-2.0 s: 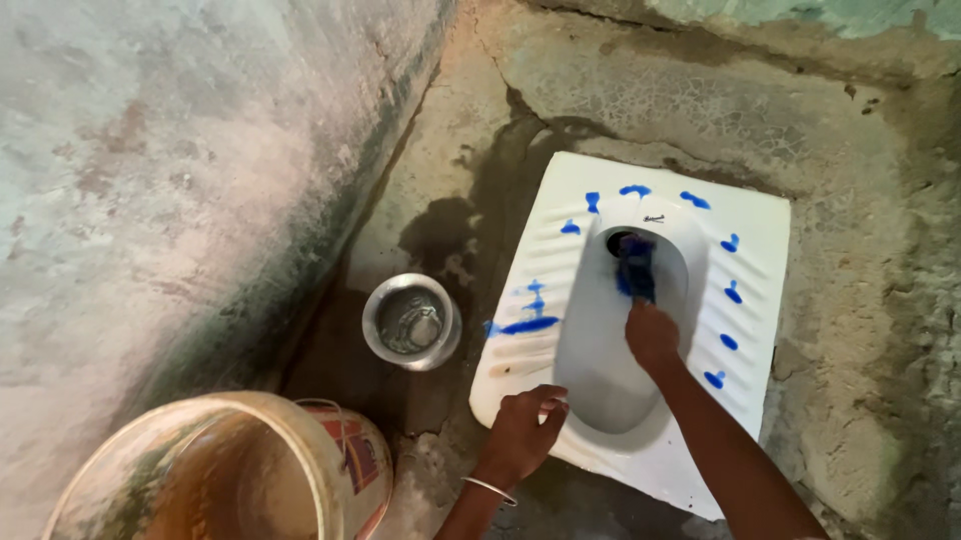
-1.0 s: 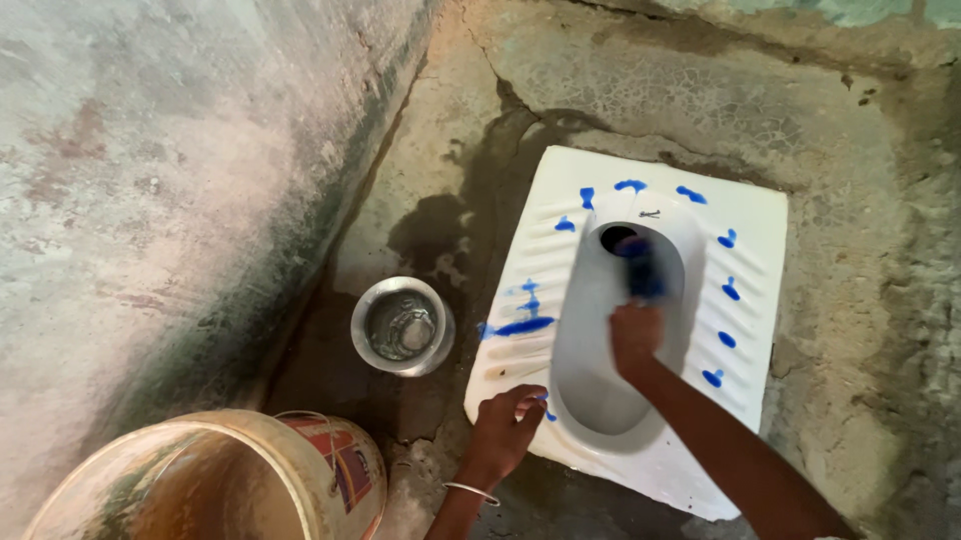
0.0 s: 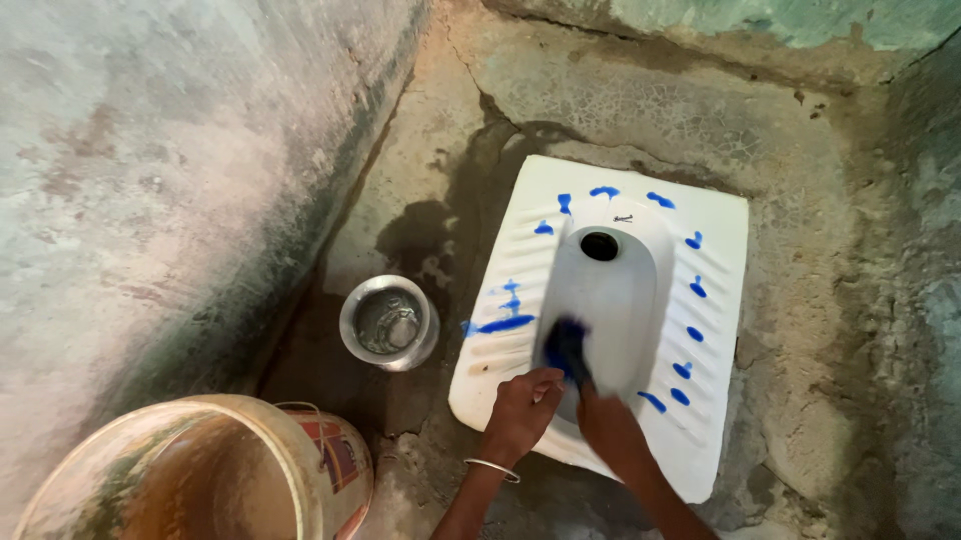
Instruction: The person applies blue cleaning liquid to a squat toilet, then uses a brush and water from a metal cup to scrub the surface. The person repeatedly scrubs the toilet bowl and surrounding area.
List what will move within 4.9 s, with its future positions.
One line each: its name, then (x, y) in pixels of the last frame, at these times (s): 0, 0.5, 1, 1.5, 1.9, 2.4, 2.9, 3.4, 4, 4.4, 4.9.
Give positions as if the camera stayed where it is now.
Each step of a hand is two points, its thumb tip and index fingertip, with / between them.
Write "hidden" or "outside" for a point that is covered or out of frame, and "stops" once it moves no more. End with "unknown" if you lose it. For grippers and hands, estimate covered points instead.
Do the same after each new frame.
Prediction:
black-handled brush with blue bristles: (578, 372) (575, 383) (590, 384) (587, 381) (615, 356) (577, 360) (574, 339) (580, 308) (590, 327) (607, 297) (597, 320)
left hand: (560, 389)/(558, 375) (560, 395)/(560, 379) (574, 400)/(573, 385) (582, 405)/(583, 389) (581, 406)/(581, 392) (585, 414)/(589, 398) (583, 408)/(585, 394) (547, 382)/(551, 373) (518, 373)/(524, 363) (521, 376)/(527, 363) (527, 376)/(536, 364)
right hand: (583, 404)/(589, 395) (581, 417)/(588, 412) (586, 409)/(590, 416) (554, 412)/(560, 411) (613, 392)/(615, 390) (576, 402)/(575, 399) (568, 384)/(581, 378) (574, 340)/(578, 332) (593, 362)/(604, 351) (602, 335)/(609, 318) (595, 365)/(599, 356)

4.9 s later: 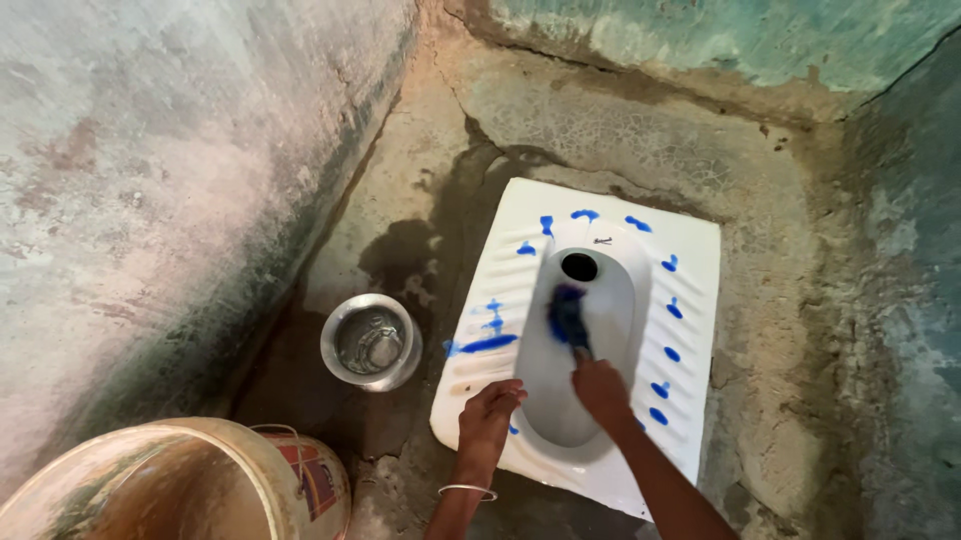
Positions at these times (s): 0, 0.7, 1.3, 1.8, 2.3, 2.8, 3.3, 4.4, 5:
black-handled brush with blue bristles: (578, 339) (555, 420) (559, 402) (563, 279) (562, 305) (591, 336) (608, 293) (591, 363) (569, 415)
left hand: (511, 395)/(520, 383) (501, 398)/(501, 380) (496, 396)/(493, 375) (513, 369)/(516, 345) (509, 347)/(509, 334) (500, 351)/(504, 335) (504, 357)/(510, 346) (501, 374)/(508, 362) (505, 386)/(508, 371)
right hand: (577, 384)/(581, 375) (569, 446)/(566, 437) (571, 432)/(578, 407) (555, 305)/(561, 295) (571, 328)/(573, 309) (577, 353)/(576, 335) (586, 337)/(587, 318) (553, 370)/(552, 348) (577, 441)/(573, 413)

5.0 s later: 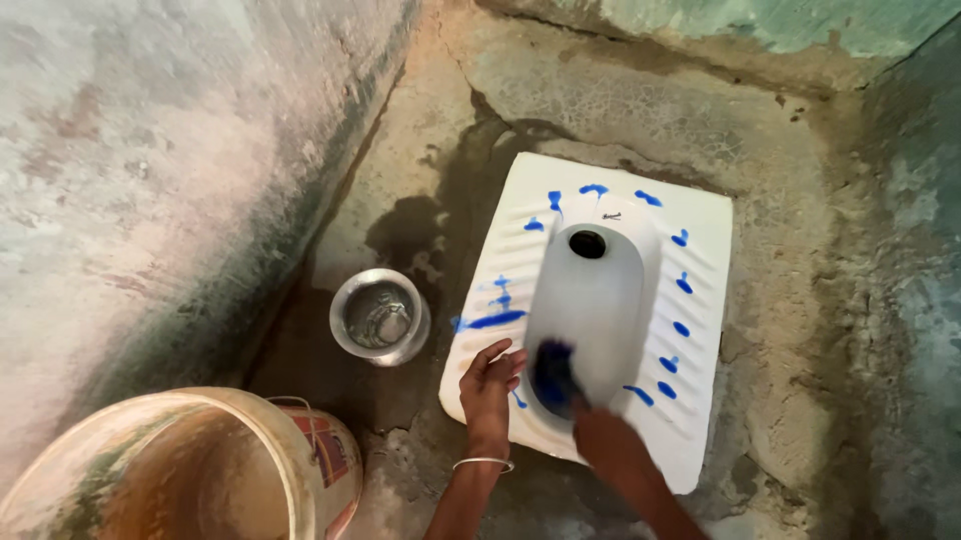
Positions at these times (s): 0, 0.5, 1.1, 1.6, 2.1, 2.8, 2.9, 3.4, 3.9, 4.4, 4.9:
black-handled brush with blue bristles: (568, 388) (560, 396) (548, 369) (552, 353) (554, 351) (595, 320) (600, 307) (595, 336) (571, 343) (554, 324) (541, 360)
left hand: (504, 358)/(507, 343) (509, 369)/(515, 353) (514, 370)/(515, 358) (494, 358)/(502, 348) (485, 354)/(492, 343) (474, 362)/(483, 350) (478, 366)/(486, 353) (513, 370)/(521, 359) (441, 371)/(442, 357) (376, 339)/(353, 343) (385, 352)/(368, 330)
right hand: (575, 414)/(572, 386) (576, 434)/(572, 401) (560, 411)/(563, 383) (554, 397)/(561, 365) (547, 385)/(556, 350) (598, 360)/(597, 327) (598, 344)/(596, 315) (607, 369)/(598, 347) (603, 407)/(605, 380) (582, 374)/(563, 349) (579, 415)/(547, 391)

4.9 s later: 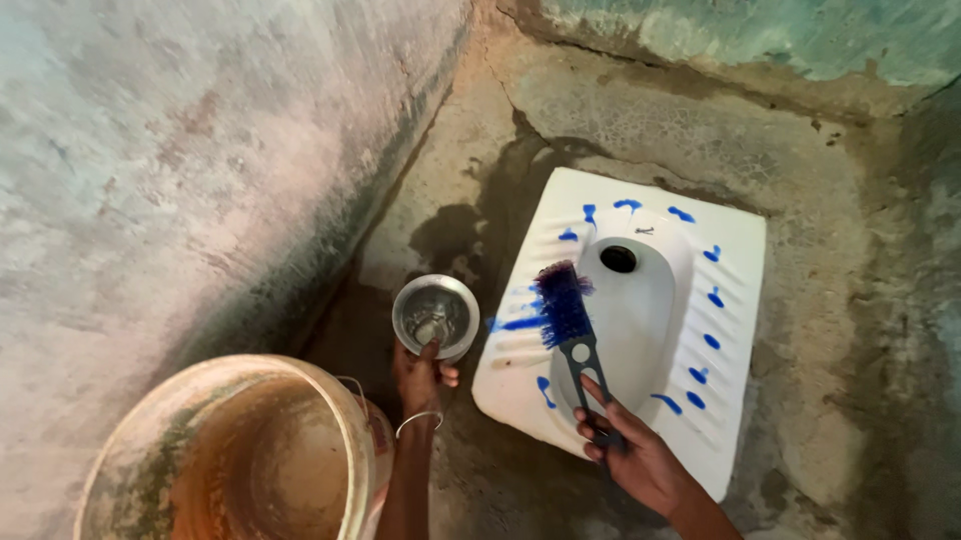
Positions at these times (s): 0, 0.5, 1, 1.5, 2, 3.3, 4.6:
black-handled brush with blue bristles: (580, 353) (562, 388) (551, 409) (561, 421) (530, 374) (555, 359) (551, 366)
round metal cup: (435, 318) (458, 342) (459, 352) (427, 348) (408, 346) (401, 358) (401, 358)
left hand: (435, 341)/(420, 321) (453, 369)/(435, 331) (463, 379)/(437, 331) (429, 373)/(401, 346) (412, 369)/(390, 355) (489, 370)/(486, 359) (485, 366)/(487, 353)
right hand: (614, 404)/(584, 384) (602, 443)/(568, 406) (592, 427)/(557, 423) (597, 492)/(588, 444) (589, 409)/(549, 372) (607, 399)/(570, 366) (614, 392)/(571, 362)

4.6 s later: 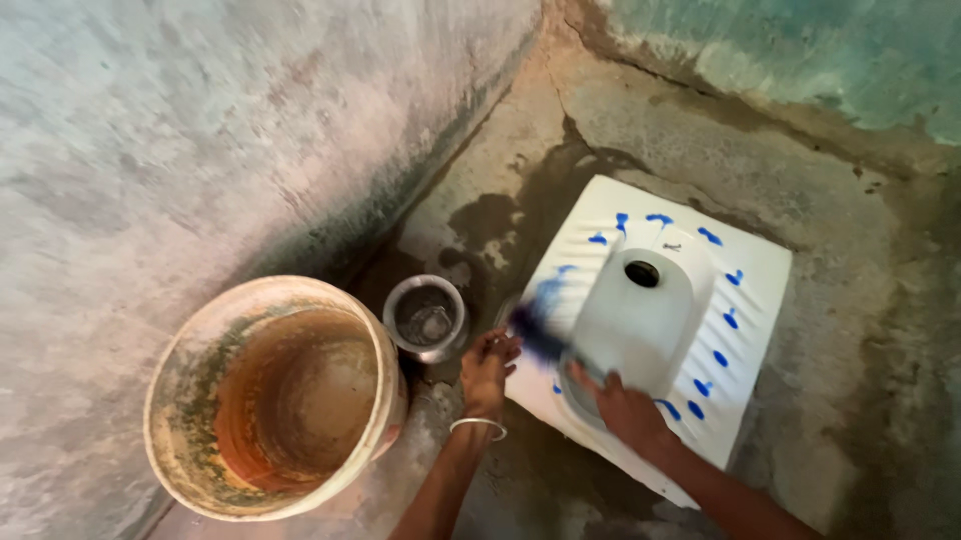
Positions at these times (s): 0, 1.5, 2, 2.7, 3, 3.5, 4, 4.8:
black-handled brush with blue bristles: (560, 354) (538, 387) (565, 361) (550, 385) (550, 378) (584, 336) (561, 352) (593, 465)
left hand: (501, 336)/(505, 327) (484, 341)/(470, 329) (482, 343)/(478, 332) (487, 342)/(488, 333) (487, 344)/(489, 333) (490, 347)/(490, 335) (493, 339)/(495, 330) (512, 339)/(515, 330)
right hand: (616, 389)/(581, 352) (576, 421)/(551, 384) (588, 433)/(573, 388) (573, 448)/(559, 402) (574, 430)/(560, 386) (597, 415)/(599, 365) (582, 426)/(577, 377) (598, 484)/(592, 434)

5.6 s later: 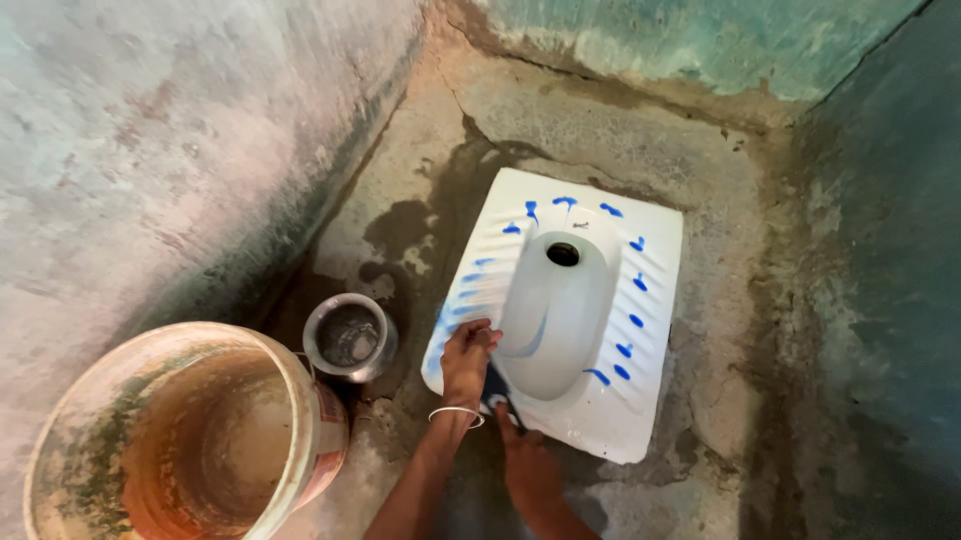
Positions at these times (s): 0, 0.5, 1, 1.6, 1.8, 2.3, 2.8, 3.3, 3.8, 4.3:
black-handled brush with blue bristles: (500, 399) (507, 343) (479, 370) (500, 340) (497, 361) (512, 312) (494, 310) (497, 328) (499, 332) (491, 327)
left hand: (483, 335)/(487, 324) (474, 316)/(478, 307) (449, 297)/(447, 287) (456, 323)/(453, 313) (458, 329)/(453, 320) (454, 333)/(450, 326) (450, 329)/(447, 319) (446, 323)/(444, 317) (451, 322)/(447, 313) (447, 309)/(443, 302)
right hand: (520, 455)/(505, 410) (536, 397)/(528, 384) (517, 406)/(500, 369) (520, 392)/(516, 355) (529, 394)/(509, 358) (530, 365)/(529, 332) (529, 361)/(515, 327) (533, 357)/(520, 328) (526, 381)/(518, 344) (519, 367)/(509, 331)

